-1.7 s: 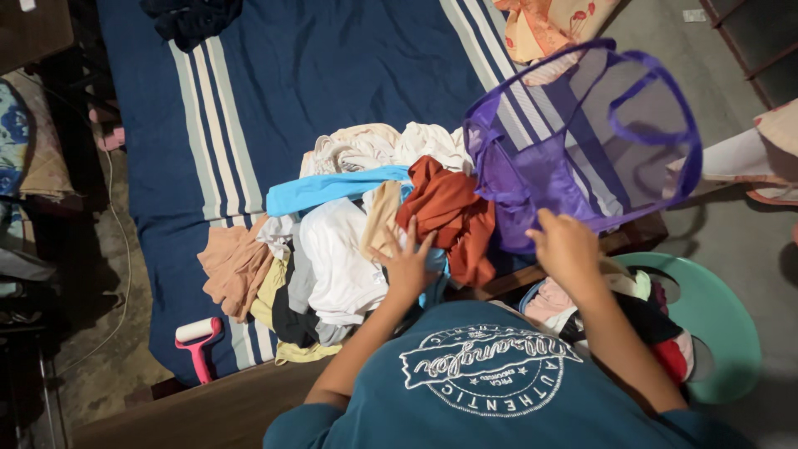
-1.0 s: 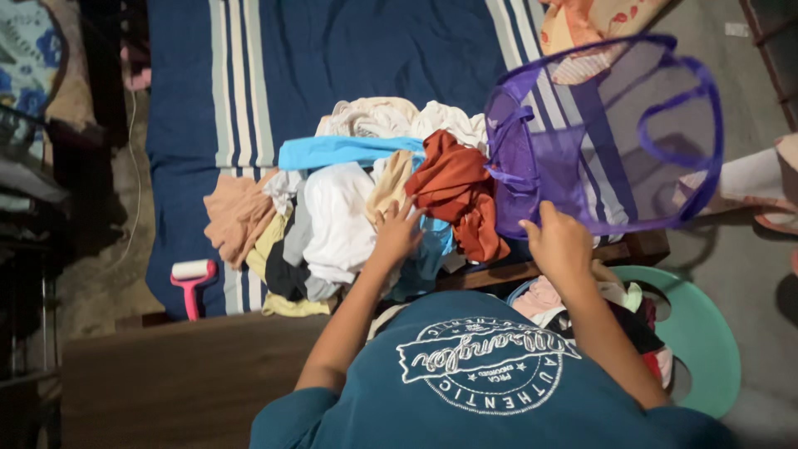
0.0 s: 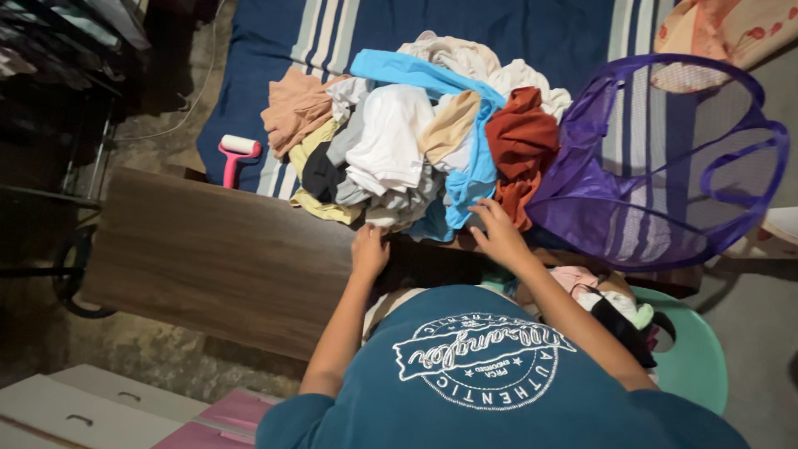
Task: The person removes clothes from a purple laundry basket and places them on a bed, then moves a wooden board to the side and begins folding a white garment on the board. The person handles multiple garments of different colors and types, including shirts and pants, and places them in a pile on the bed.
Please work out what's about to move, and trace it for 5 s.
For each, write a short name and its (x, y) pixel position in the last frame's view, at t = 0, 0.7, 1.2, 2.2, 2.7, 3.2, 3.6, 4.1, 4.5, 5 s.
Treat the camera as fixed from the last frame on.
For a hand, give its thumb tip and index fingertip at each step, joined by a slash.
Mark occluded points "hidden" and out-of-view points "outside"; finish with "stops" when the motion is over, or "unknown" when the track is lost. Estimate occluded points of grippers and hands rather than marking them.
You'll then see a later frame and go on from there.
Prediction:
dark wooden board: (224, 262) (235, 268) (234, 273) (249, 253) (232, 237) (240, 244) (255, 250) (272, 250) (293, 231) (303, 226)
left hand: (388, 244)/(382, 227) (342, 317)/(315, 297) (293, 337)/(293, 340) (263, 303)/(271, 306) (217, 285)/(224, 285) (226, 294)/(234, 297) (202, 290)/(205, 292) (229, 288)/(240, 297) (251, 271)/(259, 284) (261, 260)/(272, 272)
right hand: (473, 229)/(470, 208) (365, 254)/(365, 242) (356, 283)/(352, 264) (369, 264)/(367, 243) (357, 252)/(355, 232) (365, 249)/(367, 229) (374, 253)/(378, 233) (382, 260)/(393, 236) (383, 297)/(399, 258) (390, 339)/(390, 286)

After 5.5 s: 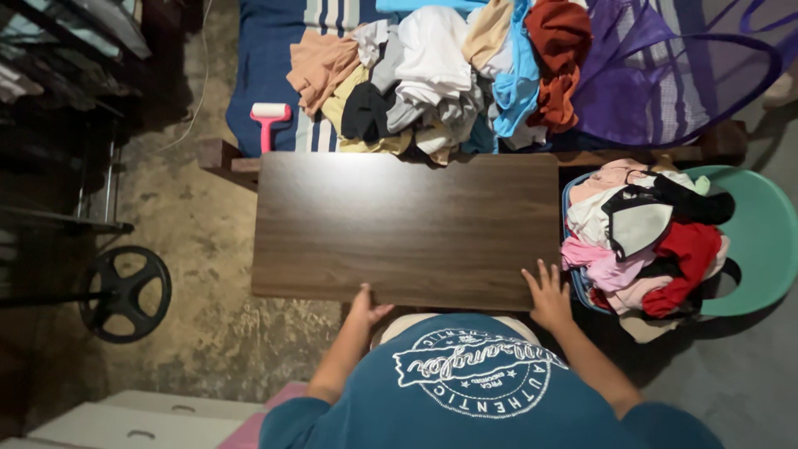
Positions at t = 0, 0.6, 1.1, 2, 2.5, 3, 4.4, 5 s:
dark wooden board: (409, 229) (415, 223) (417, 213) (409, 220) (392, 221) stops
white garment: (433, 52) (433, 52) (433, 52) (449, 31) (444, 68) (439, 182) (368, 231) (377, 239)
left hand: (367, 267)/(386, 273) (325, 267)/(336, 268) (333, 251)/(349, 256) (444, 107)/(434, 65) (434, 148)/(423, 145) (411, 199)/(433, 192) (332, 247)/(339, 231) (389, 240)/(392, 223)
right hand: (533, 310)/(522, 264) (543, 302)/(547, 256) (543, 295)/(550, 247) (508, 260)/(516, 223) (480, 188)/(484, 176) (469, 205)/(447, 184) (479, 210)/(475, 206) (418, 268)/(426, 237)

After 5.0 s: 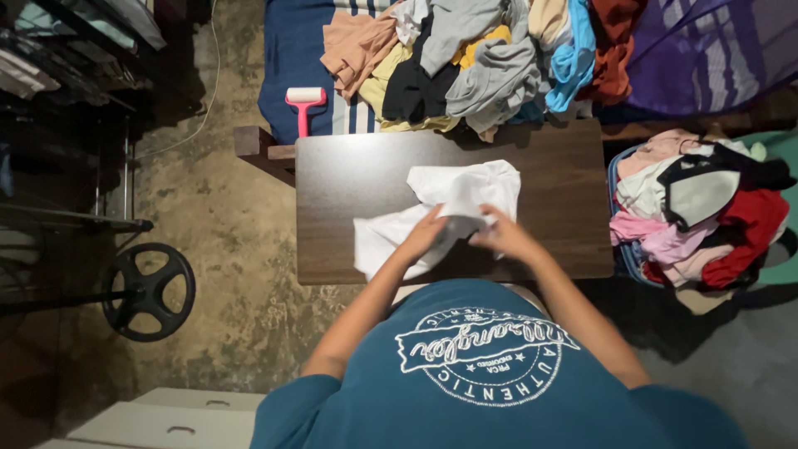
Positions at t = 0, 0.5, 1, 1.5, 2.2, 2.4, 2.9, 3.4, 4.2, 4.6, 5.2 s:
white garment: (446, 210) (480, 188) (474, 182) (482, 182) (493, 186) (500, 186) (504, 187) (500, 192) (555, 189) (500, 213) (519, 201)
left hand: (446, 218)/(447, 202) (452, 249)/(444, 213) (476, 234)/(474, 223) (478, 234)/(474, 211) (455, 164)/(448, 157) (495, 186)/(485, 168) (479, 203)/(481, 192) (426, 229)/(419, 216) (457, 197)/(469, 197) (512, 218)/(514, 200) (468, 187)/(456, 168)
right hand: (477, 243)/(482, 212) (503, 183)/(494, 171) (481, 212)/(479, 192) (473, 232)/(466, 209) (523, 179)/(510, 189) (527, 173)/(512, 182) (536, 166)/(526, 168) (576, 144)/(562, 145) (656, 113)/(647, 118) (520, 218)/(509, 158) (539, 173)/(523, 175)

